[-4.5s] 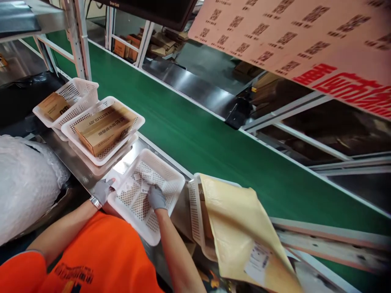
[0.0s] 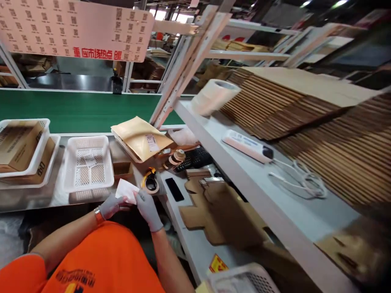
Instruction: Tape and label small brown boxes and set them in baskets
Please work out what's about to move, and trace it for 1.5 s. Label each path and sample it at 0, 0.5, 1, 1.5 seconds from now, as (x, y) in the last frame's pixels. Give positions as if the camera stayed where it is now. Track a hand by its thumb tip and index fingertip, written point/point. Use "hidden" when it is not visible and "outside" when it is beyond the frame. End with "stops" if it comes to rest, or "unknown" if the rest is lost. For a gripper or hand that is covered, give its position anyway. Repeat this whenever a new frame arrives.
small white pouch: (127, 191) (160, 223) (173, 248) (168, 253)
left hand: (127, 197)/(131, 197) (159, 224)/(154, 223) (176, 238)/(162, 239) (176, 249)/(164, 257)
right hand: (134, 191)/(134, 199) (181, 231)/(185, 219) (182, 245)/(170, 237) (174, 242)/(167, 239)

